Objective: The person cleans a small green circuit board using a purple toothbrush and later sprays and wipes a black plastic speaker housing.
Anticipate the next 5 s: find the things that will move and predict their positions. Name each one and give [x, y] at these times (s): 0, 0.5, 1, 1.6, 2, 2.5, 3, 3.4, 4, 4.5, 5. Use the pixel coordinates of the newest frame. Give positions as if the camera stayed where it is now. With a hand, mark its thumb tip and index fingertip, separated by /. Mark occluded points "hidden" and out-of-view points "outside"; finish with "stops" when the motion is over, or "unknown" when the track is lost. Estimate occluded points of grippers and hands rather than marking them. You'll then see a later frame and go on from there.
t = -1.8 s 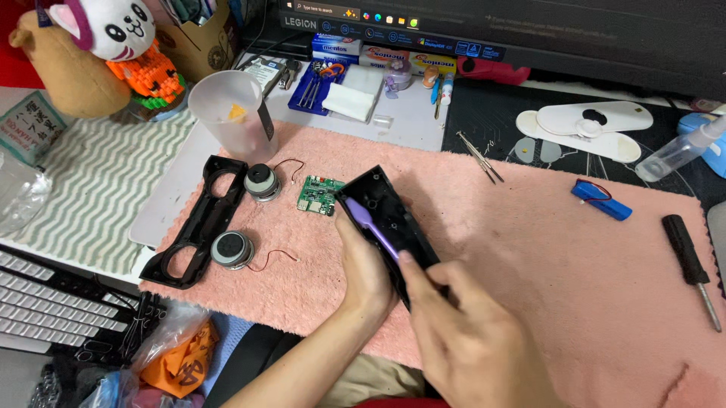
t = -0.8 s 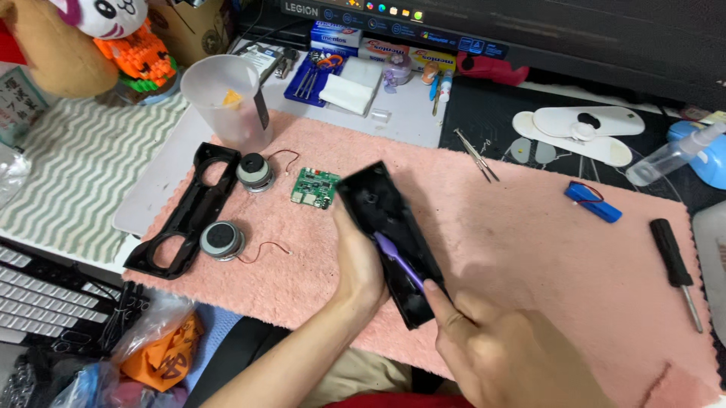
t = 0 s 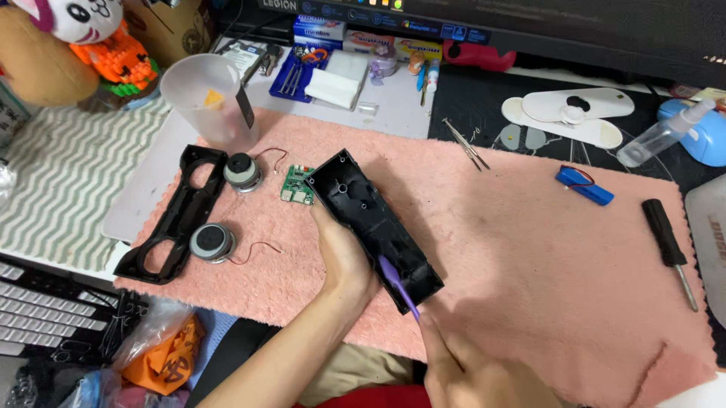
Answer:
black plastic speaker housing: [375, 230] [379, 230] [383, 230] [385, 225] [421, 263] [429, 228] [433, 230] [432, 230] [427, 233] stops
purple toothbrush: [419, 318] [452, 338] [409, 272] [412, 267] [473, 300] [470, 275] [482, 258] [464, 284] [460, 318] [445, 315] [466, 305]
left hand: [318, 194]/[376, 189] [315, 195]/[368, 187] [315, 198]/[362, 207] [315, 195]/[371, 187] [404, 180]/[417, 197] [424, 214]/[446, 198] [430, 299]/[427, 197] [426, 310]/[428, 205] [417, 328]/[423, 207] [413, 320]/[418, 206] [407, 313]/[418, 204]
right hand: [437, 363]/[424, 313] [483, 390]/[457, 332] [428, 329]/[414, 278] [417, 314]/[419, 265] [511, 327]/[475, 285] [499, 309]/[473, 272] [492, 303]/[472, 268] [487, 309]/[464, 274] [490, 354]/[469, 319] [479, 352]/[450, 311] [486, 342]/[464, 295]

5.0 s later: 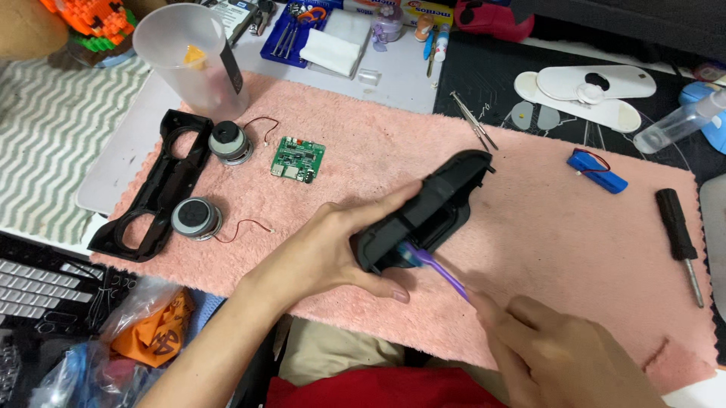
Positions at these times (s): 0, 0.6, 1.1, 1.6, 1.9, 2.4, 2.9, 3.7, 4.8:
black plastic speaker housing: [425, 214] [431, 218] [435, 215] [434, 217] [433, 217] [421, 206] [425, 212] [415, 206] [449, 233]
purple toothbrush: [465, 294] [486, 277] [491, 260] [522, 241] [517, 239] [519, 287] [457, 328] [412, 302] [566, 272]
left hand: [403, 302]/[420, 185] [412, 293]/[426, 191] [417, 287]/[428, 190] [421, 287]/[429, 191] [419, 295]/[431, 192] [404, 301]/[412, 175] [381, 307]/[414, 183] [376, 293]/[401, 179] [397, 315]/[429, 207]
right hand: [483, 333]/[464, 283] [489, 303]/[475, 274] [505, 293]/[488, 274] [525, 248]/[511, 234] [518, 249]/[523, 270] [535, 314]/[525, 299] [473, 356]/[466, 335] [430, 340]/[423, 322] [438, 284]/[428, 268]

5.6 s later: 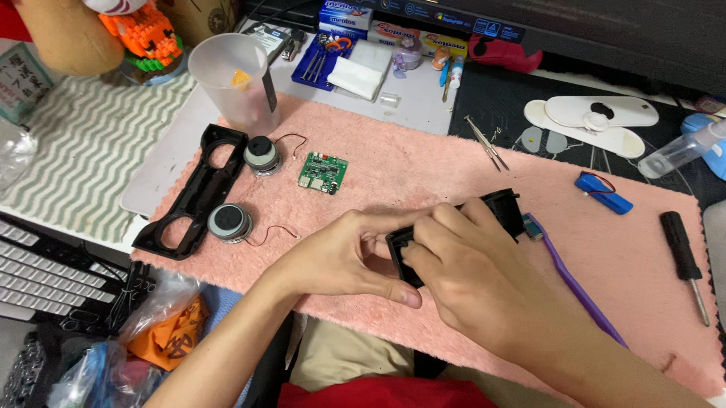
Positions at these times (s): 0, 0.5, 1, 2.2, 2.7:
black plastic speaker housing: [456, 236] [449, 246] [465, 256] [430, 249] [433, 266]
left hand: [414, 303]/[440, 211] [402, 305]/[438, 213] [365, 310]/[424, 219] [359, 251]/[358, 251] [353, 258]/[353, 266]
right hand: [425, 268]/[421, 268] [448, 255]/[446, 240] [534, 317]/[567, 197] [492, 285]/[504, 227] [495, 299]/[503, 239]

